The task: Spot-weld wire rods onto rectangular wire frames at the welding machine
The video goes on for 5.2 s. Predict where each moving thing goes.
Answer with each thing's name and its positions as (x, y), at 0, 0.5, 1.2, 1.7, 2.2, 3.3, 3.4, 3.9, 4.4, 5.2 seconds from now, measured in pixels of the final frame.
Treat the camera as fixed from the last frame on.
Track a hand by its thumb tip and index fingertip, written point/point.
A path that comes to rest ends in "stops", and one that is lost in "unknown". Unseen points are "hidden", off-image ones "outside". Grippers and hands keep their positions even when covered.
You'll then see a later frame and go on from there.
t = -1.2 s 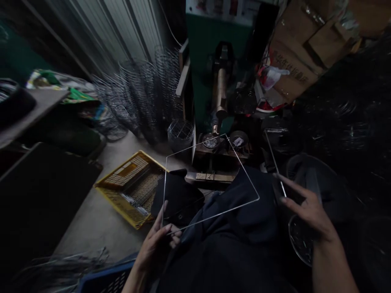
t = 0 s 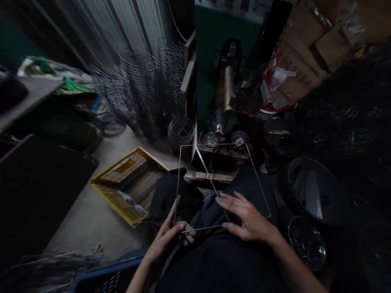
rectangular wire frame: (220, 185) (226, 184) (227, 177) (228, 177) (228, 174) (221, 113) (219, 112) (216, 110) (215, 112) (224, 186)
straight wire rod: (212, 183) (230, 181) (227, 177) (228, 175) (228, 174) (219, 113) (219, 112) (215, 109) (215, 110) (224, 186)
left hand: (185, 222)/(176, 201) (192, 222)/(185, 198) (192, 220)/(186, 196) (192, 219)/(186, 193) (192, 215)/(183, 192) (194, 135)/(190, 123) (192, 134)/(189, 122) (193, 134)/(185, 121) (193, 135)/(185, 123) unknown
right hand: (227, 223)/(218, 198) (234, 225)/(229, 199) (234, 223)/(227, 199) (237, 221)/(228, 198) (236, 218)/(228, 196) (228, 137)/(228, 124) (227, 136)/(227, 123) (227, 134)/(228, 122) (239, 124)/(244, 117) (272, 200)/(269, 200)

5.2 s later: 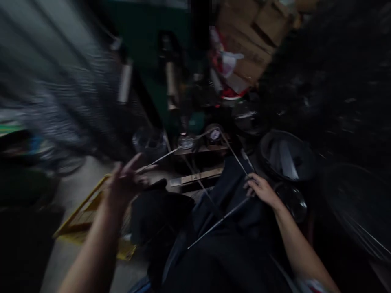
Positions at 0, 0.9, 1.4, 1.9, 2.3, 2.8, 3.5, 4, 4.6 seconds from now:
rectangular wire frame: (202, 186) (202, 181) (202, 178) (189, 180) (177, 181) (189, 171) (179, 162) (180, 153) (179, 148)
straight wire rod: (202, 186) (202, 181) (202, 178) (189, 180) (177, 181) hidden hidden hidden (177, 151)
small metal piece: hidden hidden (268, 177) (248, 171) (239, 152) (210, 157) (184, 148) (184, 143) (183, 138)
right hand: (247, 182)/(246, 182) (285, 191)/(284, 191) (270, 176)/(273, 177) (247, 173)/(245, 174) (240, 152)/(239, 150) (210, 155)/(212, 159) (184, 147)/(186, 151) (183, 143)/(186, 148) (183, 138)/(186, 142)

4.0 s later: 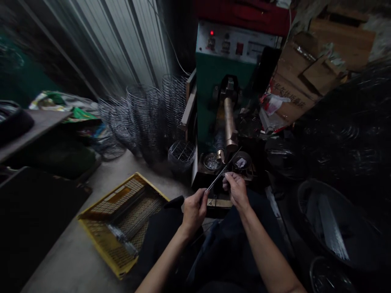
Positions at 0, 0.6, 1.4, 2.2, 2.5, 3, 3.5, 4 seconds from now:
rectangular wire frame: (220, 183) (219, 178) (221, 173) (224, 170) (209, 201) (113, 217) hidden hidden
straight wire rod: hidden (217, 179) (218, 175) hidden hidden (132, 214) hidden hidden
small metal piece: (225, 173) (225, 168) (226, 165) (230, 165) hidden hidden hidden hidden
left hand: (208, 192)/(210, 194) (209, 185)/(211, 187) (210, 183)/(212, 185) (214, 174)/(216, 178) (204, 194)/(205, 196) (64, 245)/(83, 237) (126, 253)/(127, 258) (165, 270)/(160, 273)
right hand: (226, 173)/(226, 178) (226, 168)/(227, 172) (227, 166)/(228, 172) (232, 166)/(230, 172) (210, 227)/(212, 231) (204, 245)/(204, 247) (208, 239)/(207, 240) (248, 219)/(244, 215)

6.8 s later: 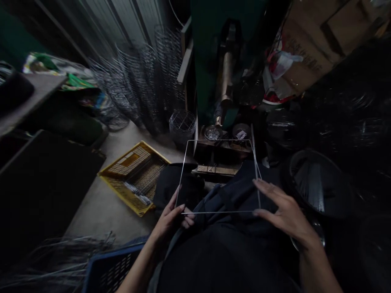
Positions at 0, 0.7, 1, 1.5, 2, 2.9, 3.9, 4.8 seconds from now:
rectangular wire frame: (220, 174) (227, 174) (223, 173) (223, 173) (224, 171) (223, 162) (212, 103) (213, 103)
straight wire rod: (256, 167) (231, 172) (232, 170) (224, 172) (225, 168) (224, 162) (212, 100) (212, 99)
left hand: (186, 206)/(179, 189) (191, 206)/(181, 189) (187, 207)/(178, 190) (187, 209)/(177, 191) (186, 208)/(177, 189) (190, 198)/(180, 179) (190, 127)/(179, 115) (192, 127)/(184, 116)
right hand: (256, 209)/(254, 182) (230, 210)/(227, 186) (230, 212)/(228, 186) (228, 217)/(221, 190) (228, 216)/(222, 188) (226, 202)/(223, 179) (225, 128)/(227, 117) (227, 126)/(230, 113)

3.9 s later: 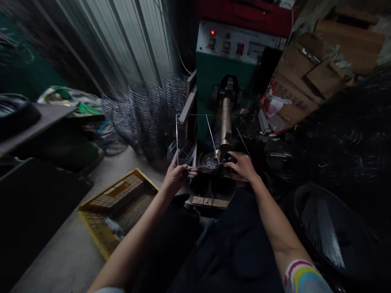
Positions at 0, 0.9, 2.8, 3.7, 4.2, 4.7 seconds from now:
rectangular wire frame: (213, 141) (213, 141) (223, 219) (221, 199) (212, 186) (211, 182)
straight wire rod: (212, 138) (212, 136) (227, 217) hidden hidden hidden
small metal piece: hidden hidden hidden (250, 193) (220, 178) (218, 173)
left hand: (189, 166)/(179, 151) (191, 166)/(183, 152) (222, 201)/(217, 199) (217, 188)/(214, 193) (197, 195)/(200, 197) (195, 191)/(199, 194)
right hand: (225, 165)/(226, 153) (227, 162)/(229, 149) (333, 291)/(328, 291) (248, 192)/(247, 196) (220, 177)/(220, 183) (218, 173)/(218, 177)

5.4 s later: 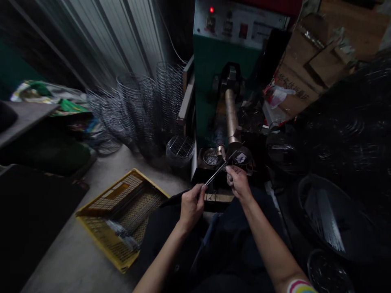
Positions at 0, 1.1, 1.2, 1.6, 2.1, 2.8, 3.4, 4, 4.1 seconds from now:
rectangular wire frame: (219, 177) (223, 170) (222, 168) (222, 169) (206, 196) (105, 229) hidden hidden hidden
straight wire rod: hidden hidden (218, 173) (218, 175) (177, 192) (132, 211) hidden hidden hidden
small metal piece: (227, 167) (231, 161) (231, 160) (230, 161) hidden hidden hidden hidden hidden
left hand: (205, 188)/(207, 190) (210, 176)/(211, 181) (210, 175)/(211, 180) (210, 174)/(210, 180) (201, 194)/(200, 197) (64, 267)/(81, 256) outside unknown
right hand: (226, 167)/(227, 171) (231, 159)/(232, 165) (231, 159)/(233, 164) (231, 159)/(232, 165) (216, 219)/(215, 219) (212, 242)/(211, 238) (213, 246)/(217, 241) (218, 246)/(223, 243) (217, 247)/(223, 243)

